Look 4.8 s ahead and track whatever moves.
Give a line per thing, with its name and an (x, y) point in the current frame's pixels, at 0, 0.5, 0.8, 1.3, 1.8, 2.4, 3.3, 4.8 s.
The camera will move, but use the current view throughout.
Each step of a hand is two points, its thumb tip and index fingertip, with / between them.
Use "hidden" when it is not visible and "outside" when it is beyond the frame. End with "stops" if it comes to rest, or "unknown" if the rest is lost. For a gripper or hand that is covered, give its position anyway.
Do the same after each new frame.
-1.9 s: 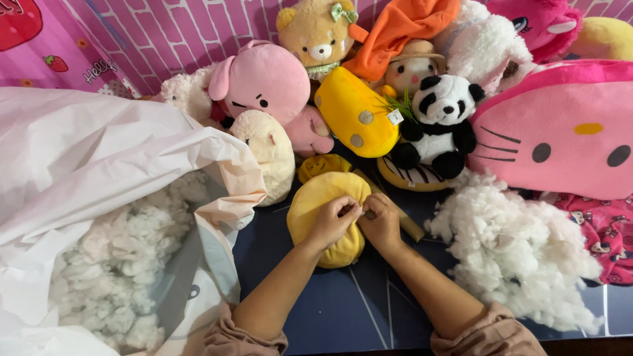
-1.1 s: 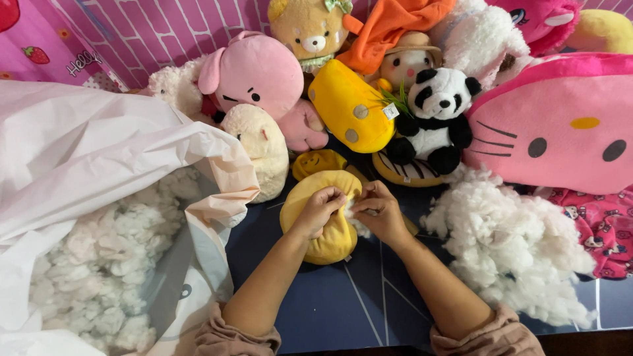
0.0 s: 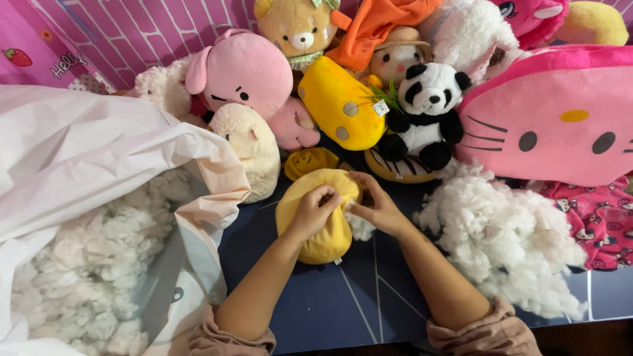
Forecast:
white stuffing clump: (358, 222) (346, 206) (350, 208) (355, 218) (358, 217) (354, 212) (349, 224) hidden
left hand: (340, 198)/(340, 199) (331, 185)/(331, 188) (337, 193)/(337, 194) (346, 206)/(346, 207) (356, 211)/(355, 212) (336, 212)/(336, 197) (332, 224)/(342, 198) (347, 222)/(344, 211)
right hand: (345, 208)/(349, 172) (342, 214)/(338, 194) (344, 209)/(350, 197) (342, 214)/(346, 183) (347, 212)/(355, 183) (345, 220)/(343, 175) stops

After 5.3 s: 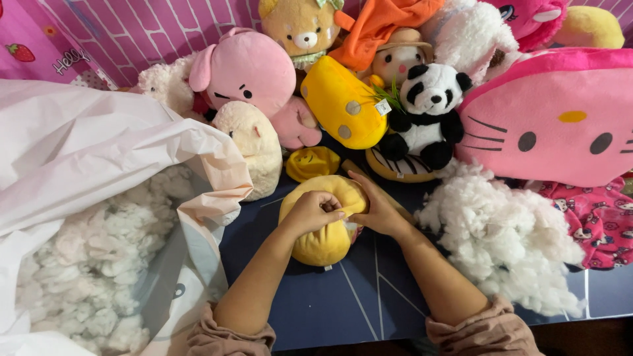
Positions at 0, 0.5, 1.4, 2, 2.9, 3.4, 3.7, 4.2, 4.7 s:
yellow donut plush: (321, 220) (328, 233) (329, 239) (336, 245) (337, 251) (337, 242) (337, 246) (339, 255) (333, 246)
left hand: (341, 218)/(341, 211) (357, 234)/(358, 227) (330, 213)/(328, 187) (341, 222)/(338, 196) (344, 228)/(336, 203) (337, 214)/(334, 185) (337, 205)/(334, 197) (351, 226)/(343, 206) (339, 209)/(332, 199)
right hand: (345, 222)/(347, 172) (344, 219)/(350, 172) (338, 220)/(338, 182) (336, 221)/(340, 189) (337, 218)/(342, 190) (347, 214)/(343, 184) (351, 208)/(340, 188) (340, 213)/(349, 201) (355, 216)/(343, 194)

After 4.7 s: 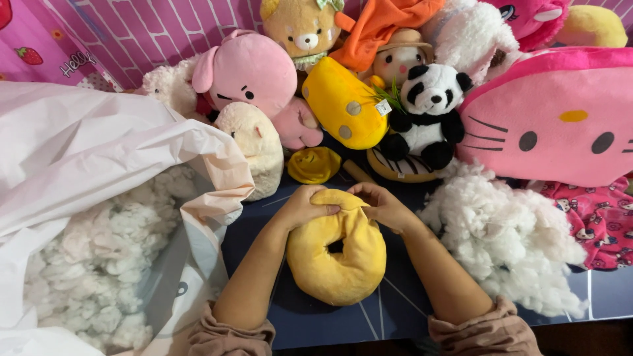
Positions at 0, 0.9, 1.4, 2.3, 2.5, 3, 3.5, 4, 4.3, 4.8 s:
yellow donut plush: (336, 247) (341, 213) (342, 215) (326, 234) (325, 234) (326, 234) (330, 237) (328, 231) (329, 233) (332, 237)
left hand: (342, 210)/(335, 200) (328, 193)/(324, 175) (338, 206)/(330, 167) (324, 215)/(338, 192) (324, 209)/(334, 199) (324, 214)/(344, 188) (339, 203)/(343, 203) (318, 205)/(335, 188) (321, 207)/(337, 194) (346, 208)/(348, 212)
right hand: (358, 217)/(346, 195) (359, 206)/(357, 172) (358, 202)/(360, 174) (346, 216)/(346, 193) (342, 220)/(343, 197) (342, 207)/(347, 191) (343, 208)/(358, 194) (353, 194)/(346, 186) (351, 200)/(342, 188) (344, 209)/(351, 195)

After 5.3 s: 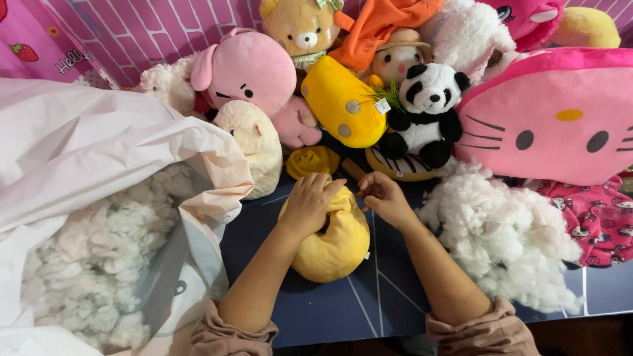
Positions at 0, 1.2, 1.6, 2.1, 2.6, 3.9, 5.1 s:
yellow donut plush: (326, 231) (324, 230) (332, 213) (328, 211) (315, 206) (313, 208) (309, 209)
small white stuffing tuft: hidden hidden hidden hidden hidden (409, 195) (357, 204)
left hand: (323, 199)/(341, 183) (315, 206)/(329, 187) (326, 196)/(325, 184) (367, 242)/(340, 217) (349, 244)/(328, 209) (341, 225)/(355, 193) (339, 205)/(336, 198)
right hand: (367, 200)/(361, 189) (340, 213)/(347, 207) (356, 187)/(360, 192) (347, 206)/(354, 201) (345, 235)/(337, 207) (419, 189)/(418, 191) (360, 207)/(362, 197)

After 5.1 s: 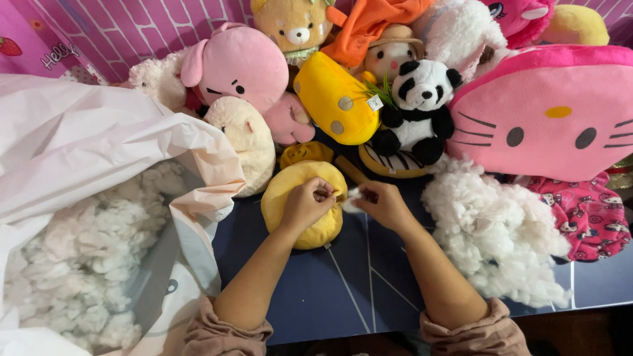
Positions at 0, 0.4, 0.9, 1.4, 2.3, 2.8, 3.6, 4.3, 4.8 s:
small white stuffing tuft: (352, 200) (339, 200) (341, 203) (334, 201) hidden hidden hidden hidden hidden
right hand: (355, 203)/(357, 192) (342, 204)/(343, 200) (341, 214)/(335, 205) (327, 208)/(331, 196) (336, 224)/(347, 223) (335, 225)/(338, 204) (494, 210)/(469, 182) (365, 216)/(356, 197) (352, 259)/(350, 207)

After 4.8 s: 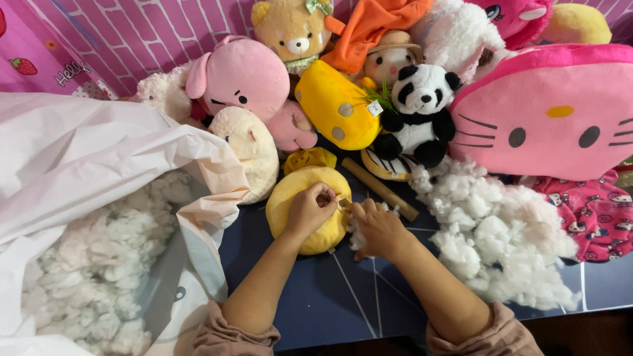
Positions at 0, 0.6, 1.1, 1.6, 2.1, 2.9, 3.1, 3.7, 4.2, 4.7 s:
white stuffing clump: (358, 232) (363, 207) (346, 206) (352, 214) (350, 220) (353, 217) (354, 220) (351, 223) (350, 224) (356, 219)
right hand: (356, 263)/(353, 211) (357, 213)/(356, 185) (349, 213)/(347, 208) (341, 217)/(349, 217) (343, 208)/(343, 205) (340, 208)/(349, 199) (337, 207)/(342, 207) (347, 209)/(345, 205) (331, 228)/(341, 223) (348, 213)/(349, 194)

